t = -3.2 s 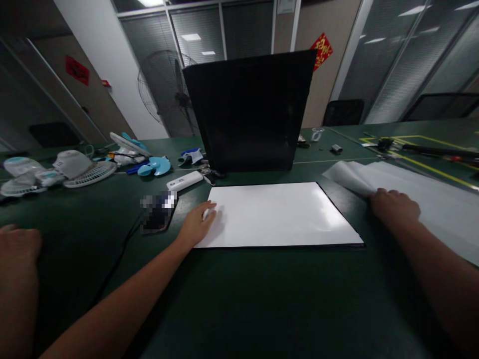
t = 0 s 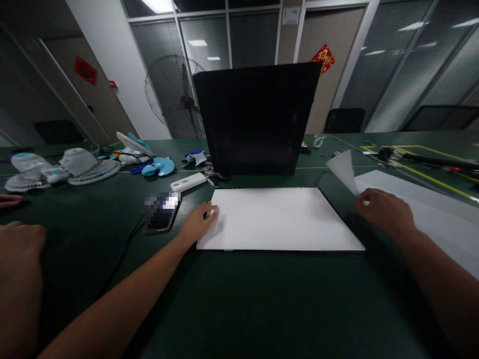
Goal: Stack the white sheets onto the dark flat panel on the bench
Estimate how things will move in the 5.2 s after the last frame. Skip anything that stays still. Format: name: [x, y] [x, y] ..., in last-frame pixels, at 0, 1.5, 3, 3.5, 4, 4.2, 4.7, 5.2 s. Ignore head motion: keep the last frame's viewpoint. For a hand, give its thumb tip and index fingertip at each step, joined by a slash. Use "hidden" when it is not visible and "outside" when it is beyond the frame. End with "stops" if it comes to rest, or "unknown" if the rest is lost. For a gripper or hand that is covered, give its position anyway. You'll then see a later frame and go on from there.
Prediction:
translucent white sheet: [415, 211] [287, 219] [271, 219] hidden hidden hidden hidden hidden
translucent white sheet: hidden [415, 203] [375, 224] [282, 218] [274, 217] stops
right hand: [356, 201]/[360, 204] [328, 207]/[339, 202] [321, 211]/[322, 213] [280, 255]/[266, 233] [328, 205]/[336, 201] [323, 209]/[331, 208] [323, 213]/[327, 202] [340, 200]/[334, 195]

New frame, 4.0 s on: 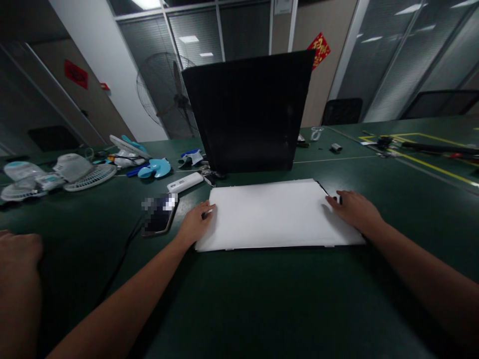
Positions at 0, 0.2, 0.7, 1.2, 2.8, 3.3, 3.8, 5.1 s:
dark flat panel: hidden hidden hidden [276, 214] [286, 222] [377, 270] [399, 229] [392, 228]
translucent white sheet: [272, 213] [274, 215] [274, 214] [274, 212] [283, 219] [385, 254] [409, 214] [412, 215]
left hand: [211, 213]/[216, 206] [211, 212]/[216, 206] [217, 215]/[216, 205] [216, 215]/[216, 204] [248, 249]/[260, 245] [309, 273]/[316, 266] [350, 234]/[364, 232] [349, 219]/[344, 220]
right hand: [327, 199]/[335, 194] [322, 203]/[330, 201] [323, 207]/[326, 195] [339, 193]/[333, 187] [353, 210]/[343, 204] unknown

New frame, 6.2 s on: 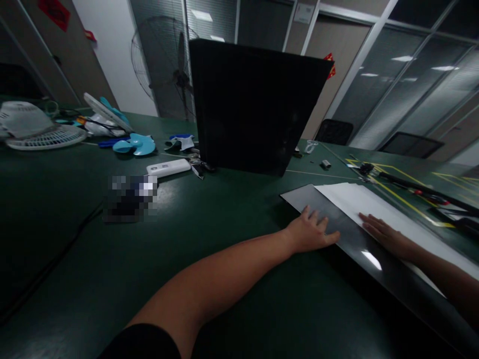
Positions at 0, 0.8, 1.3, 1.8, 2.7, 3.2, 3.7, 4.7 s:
dark flat panel: [363, 249] [270, 233] [274, 228] stops
translucent white sheet: hidden hidden [391, 220] [391, 220] [391, 220] [391, 220] [396, 225] [287, 225]
translucent white sheet: hidden hidden [306, 220] [261, 220] [264, 222] stops
left hand: [326, 237]/[338, 233] [240, 267]/[251, 244] [211, 204]/[210, 207] [192, 193]/[192, 194] [204, 204]/[202, 197] [204, 199]/[203, 195] [203, 202]/[204, 199] [206, 207]/[206, 198]

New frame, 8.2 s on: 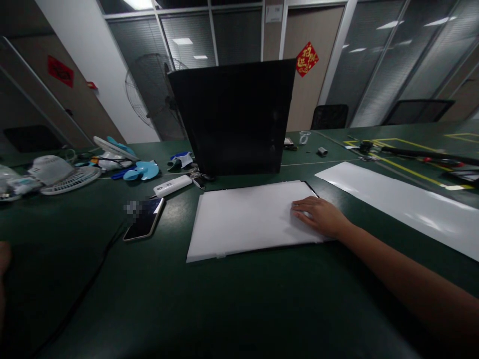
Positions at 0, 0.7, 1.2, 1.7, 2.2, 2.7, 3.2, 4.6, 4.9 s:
glossy white sheet: [404, 201] [404, 201] [404, 201] [390, 206] [380, 203] [375, 201] [375, 201] [261, 217] [273, 216]
right hand: [295, 214]/[290, 211] [298, 210]/[293, 208] [345, 188]/[356, 178] [349, 193]/[361, 193] [338, 197]/[345, 202] [340, 197]/[345, 197] [339, 196]/[348, 196] [282, 234]/[270, 218] [317, 198]/[323, 193]

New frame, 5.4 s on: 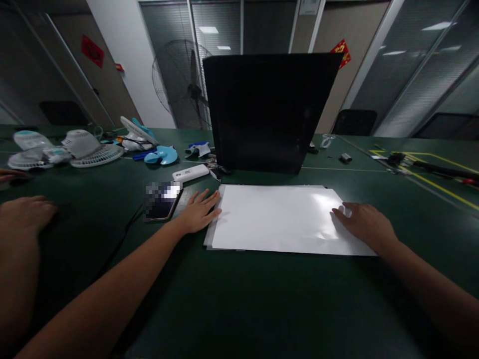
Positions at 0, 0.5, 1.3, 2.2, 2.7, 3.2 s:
left hand: [220, 210]/[222, 194] [219, 207]/[220, 195] [228, 268]/[247, 224] [228, 238]/[234, 207] stops
right hand: [335, 209]/[343, 207] [335, 207]/[338, 198] [332, 208]/[331, 207] [337, 205]/[341, 201] [348, 203]/[351, 196] [359, 200]/[358, 187]

